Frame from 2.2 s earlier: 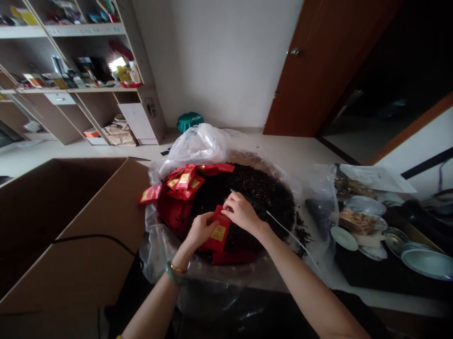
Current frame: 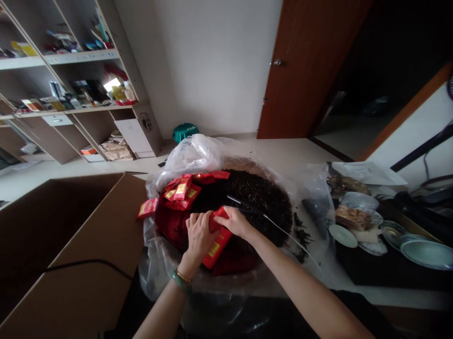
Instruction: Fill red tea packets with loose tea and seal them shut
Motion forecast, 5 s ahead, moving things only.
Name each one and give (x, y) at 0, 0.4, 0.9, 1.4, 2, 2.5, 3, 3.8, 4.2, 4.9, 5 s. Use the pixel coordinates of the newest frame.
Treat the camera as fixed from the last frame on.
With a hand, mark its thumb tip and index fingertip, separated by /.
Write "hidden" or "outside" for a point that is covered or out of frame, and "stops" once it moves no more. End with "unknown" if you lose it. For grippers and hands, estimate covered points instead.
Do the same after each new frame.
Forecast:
red tea packet: (218, 218) (218, 224) (215, 224) (214, 224) (213, 227) (209, 221) stops
left hand: (215, 226)/(212, 213) (217, 227)/(215, 216) (215, 227)/(212, 215) (214, 227)/(213, 214) (211, 232)/(213, 217) (208, 226)/(206, 215) (207, 224)/(203, 214) (209, 225)/(206, 214) (210, 227)/(208, 214) (207, 226)/(203, 213) (208, 226)/(204, 213)
right hand: (211, 218)/(215, 219) (209, 229)/(222, 230) (212, 218)/(220, 226) (210, 218)/(207, 224) (210, 216)/(204, 230) (224, 198)/(218, 216) (221, 232)/(220, 231) (221, 236)/(216, 223) (222, 238)/(217, 225) (224, 214)/(220, 206) (225, 210)/(222, 202)

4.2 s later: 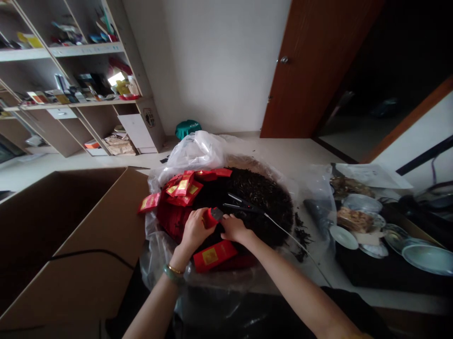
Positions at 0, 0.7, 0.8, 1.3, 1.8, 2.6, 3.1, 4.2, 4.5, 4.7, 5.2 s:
left hand: (211, 223)/(210, 211) (208, 222)/(204, 209) (209, 223)/(206, 209) (213, 225)/(211, 210) (214, 223)/(209, 210) (214, 222)/(203, 211) (216, 229)/(208, 214) (216, 225)/(204, 210) (220, 224)/(212, 212) (209, 213)/(212, 214) (219, 217)/(219, 211)
right hand: (222, 235)/(218, 222) (226, 212)/(222, 203) (227, 207)/(224, 199) (223, 217)/(213, 208) (219, 213)/(207, 206) (223, 204)/(218, 209) (214, 231)/(213, 234) (217, 225)/(214, 208) (220, 215)/(214, 213) (216, 215)/(221, 217) (213, 213)/(217, 209)

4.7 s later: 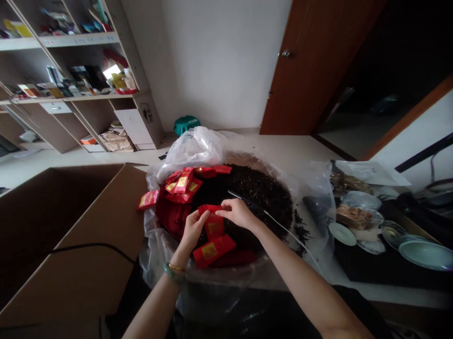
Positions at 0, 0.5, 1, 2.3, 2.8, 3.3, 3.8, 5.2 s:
black handheld heat sealer: (247, 202) (247, 202) (247, 202) (242, 202) (226, 208) (225, 209) (223, 209) (240, 200)
left hand: (209, 210)/(212, 212) (219, 215)/(218, 209) (228, 239)/(225, 235) (225, 222)/(221, 218) (227, 225)/(223, 223) (226, 225)/(222, 222) (226, 226)/(222, 222) (215, 211)/(214, 212)
right hand: (216, 212)/(221, 214) (213, 211)/(217, 206) (215, 211)/(217, 203) (237, 205)/(237, 196) (222, 215)/(217, 206) (222, 215)/(217, 206) (220, 214)/(215, 207) (237, 203)/(236, 196)

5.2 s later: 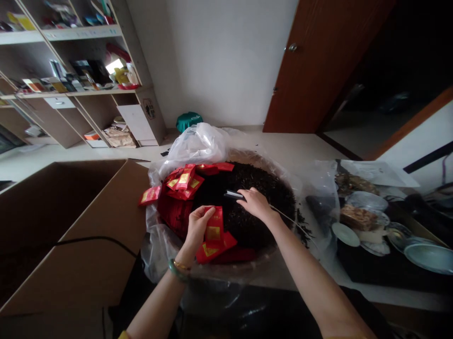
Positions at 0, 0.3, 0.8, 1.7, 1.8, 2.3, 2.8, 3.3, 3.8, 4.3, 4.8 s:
red tea packet: (214, 225) (214, 223) (218, 220) (204, 189) stops
red tea packet: hidden hidden hidden (213, 243) (213, 241) (217, 205) (218, 211) (218, 209) (218, 204) stops
left hand: (216, 208)/(216, 210) (214, 206)/(213, 212) (216, 208)/(219, 208) (212, 204)/(196, 193) (212, 205)/(204, 195) (212, 205)/(214, 202) (223, 213)/(221, 217) (213, 208)/(205, 195) (210, 205)/(210, 205) stops
right hand: (239, 201)/(237, 193) (230, 198)/(229, 194) (219, 203)/(222, 207) (225, 250)/(218, 239) (222, 244)/(220, 242) (228, 203)/(225, 204) (224, 203)/(212, 195) (230, 205)/(220, 205) (228, 196)/(223, 184) (225, 196)/(223, 194) (218, 205)/(225, 208)

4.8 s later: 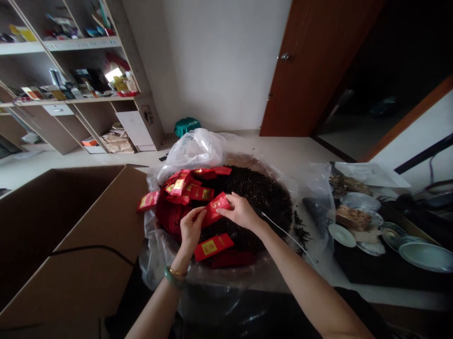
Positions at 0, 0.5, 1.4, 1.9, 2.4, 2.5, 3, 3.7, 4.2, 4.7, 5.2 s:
red tea packet: (215, 208) (213, 213) (215, 214) stops
left hand: (205, 210)/(206, 209) (194, 206)/(198, 205) (218, 223)/(208, 201) (213, 224)/(215, 207) (211, 221)/(211, 205) (210, 220)/(210, 205) (211, 220)/(210, 204) (212, 221)/(212, 204) stops
right hand: (216, 209)/(223, 211) (212, 213)/(216, 219) (215, 208)/(209, 211) (215, 203)/(205, 224) (219, 197)/(213, 217) (227, 189)/(219, 204) (222, 234)/(217, 222) (227, 233)/(217, 222) (223, 206)/(219, 198) (222, 212)/(218, 201) (219, 209)/(213, 206)

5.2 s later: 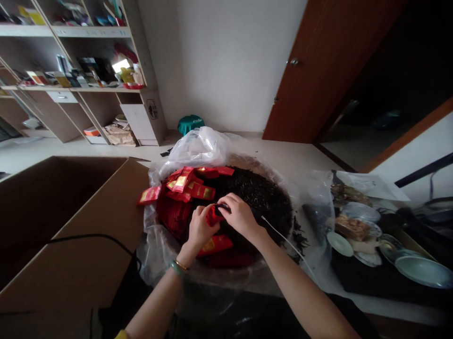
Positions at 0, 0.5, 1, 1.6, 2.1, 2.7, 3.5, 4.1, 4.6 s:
left hand: (215, 222)/(214, 205) (212, 218)/(209, 202) (212, 219)/(209, 202) (214, 219)/(210, 204) (215, 221)/(212, 209) (218, 219)/(213, 209) (214, 222)/(213, 215) (211, 223)/(209, 219) (212, 223)/(214, 213)
right hand: (221, 208)/(215, 205) (230, 227)/(223, 221) (229, 215)/(224, 211) (215, 216)/(210, 202) (216, 222)/(212, 216) (223, 210)/(215, 202) (229, 203)/(224, 202) (215, 226)/(215, 221) (217, 221)/(215, 216)

